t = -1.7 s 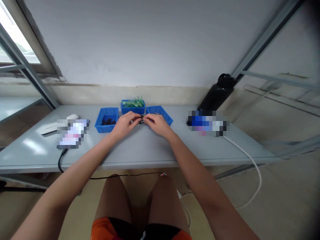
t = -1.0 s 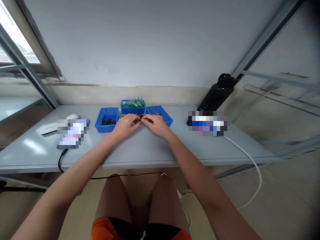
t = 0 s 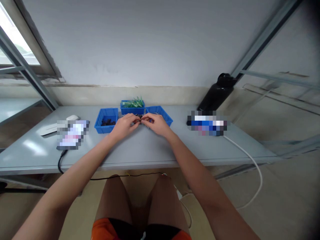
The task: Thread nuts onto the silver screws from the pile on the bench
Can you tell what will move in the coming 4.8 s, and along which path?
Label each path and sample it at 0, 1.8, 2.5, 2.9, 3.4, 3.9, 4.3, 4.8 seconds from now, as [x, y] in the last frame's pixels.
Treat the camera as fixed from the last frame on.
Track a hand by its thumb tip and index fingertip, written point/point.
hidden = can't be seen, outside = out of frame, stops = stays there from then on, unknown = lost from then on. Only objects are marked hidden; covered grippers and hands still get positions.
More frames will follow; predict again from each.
right hand: [141, 121]/[140, 121] [113, 117]/[114, 116] [145, 113]/[143, 114] stops

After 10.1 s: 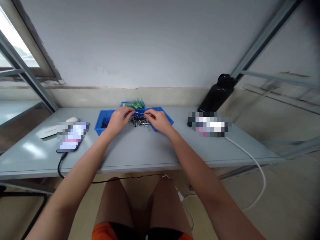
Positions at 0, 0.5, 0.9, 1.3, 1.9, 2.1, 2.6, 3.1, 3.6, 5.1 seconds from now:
long silver screw: [141, 113] [144, 115] [143, 115] [144, 116] [140, 116] [152, 109] hidden hidden hidden hidden
small dark nut: [134, 111] [113, 106] [104, 113] hidden hidden hidden hidden hidden hidden hidden
left hand: [133, 112]/[134, 112] [112, 106]/[114, 107] [104, 114]/[105, 114] [106, 114]/[107, 114] [136, 117]/[137, 116] [141, 124]/[143, 121] [137, 128]/[140, 127] [135, 126]/[140, 125] [139, 122]/[144, 123] [142, 120]/[143, 117]
right hand: [144, 115]/[143, 116] [145, 114]/[144, 116] [145, 114]/[144, 116] [145, 114]/[144, 116] [143, 115]/[142, 118] [154, 110]/[152, 113] [157, 110]/[156, 112] [150, 112]/[147, 112] [144, 120]/[140, 120] [145, 116]/[142, 117]

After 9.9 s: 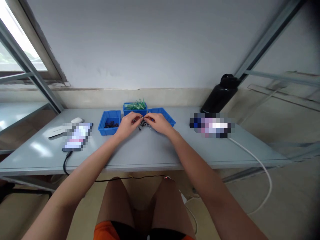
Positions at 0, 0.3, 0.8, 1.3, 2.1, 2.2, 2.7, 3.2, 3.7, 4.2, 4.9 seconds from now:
silver screw: [143, 117] [142, 117] [142, 117] [142, 117] [142, 115] [142, 115] [142, 116] [150, 110] hidden hidden hidden
left hand: [141, 119]/[142, 117] [140, 119]/[140, 117] [140, 119]/[140, 118] [141, 119]/[141, 118] [137, 116]/[138, 117] [136, 116]/[138, 117] [136, 115]/[137, 117] [137, 116]/[138, 112] [141, 127]/[144, 124] [138, 129]/[141, 129] [140, 131]/[141, 132]
right hand: [145, 119]/[143, 121] [144, 119]/[142, 120] [144, 118]/[143, 119] [144, 118]/[143, 120] [146, 115]/[144, 117] [146, 116]/[144, 118] [147, 118]/[144, 119] [152, 112]/[151, 114] [162, 107]/[160, 111] [163, 107]/[162, 103] [151, 112]/[150, 109]

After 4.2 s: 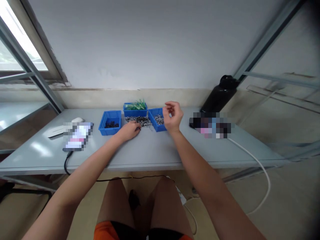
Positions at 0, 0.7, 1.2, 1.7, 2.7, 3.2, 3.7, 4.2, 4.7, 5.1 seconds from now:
left hand: [138, 129]/[141, 129] [141, 131]/[141, 132] [141, 124]/[142, 124] [141, 121]/[142, 120] [141, 118]/[142, 117] [141, 121]/[142, 121] stops
right hand: [163, 107]/[162, 103] [152, 112]/[150, 110] [146, 118]/[143, 117] [146, 119]/[144, 119] [143, 119]/[141, 120] [143, 119]/[142, 122] [147, 116]/[146, 119] [146, 118]/[145, 119] [146, 120]/[144, 120] [145, 123]/[142, 123]

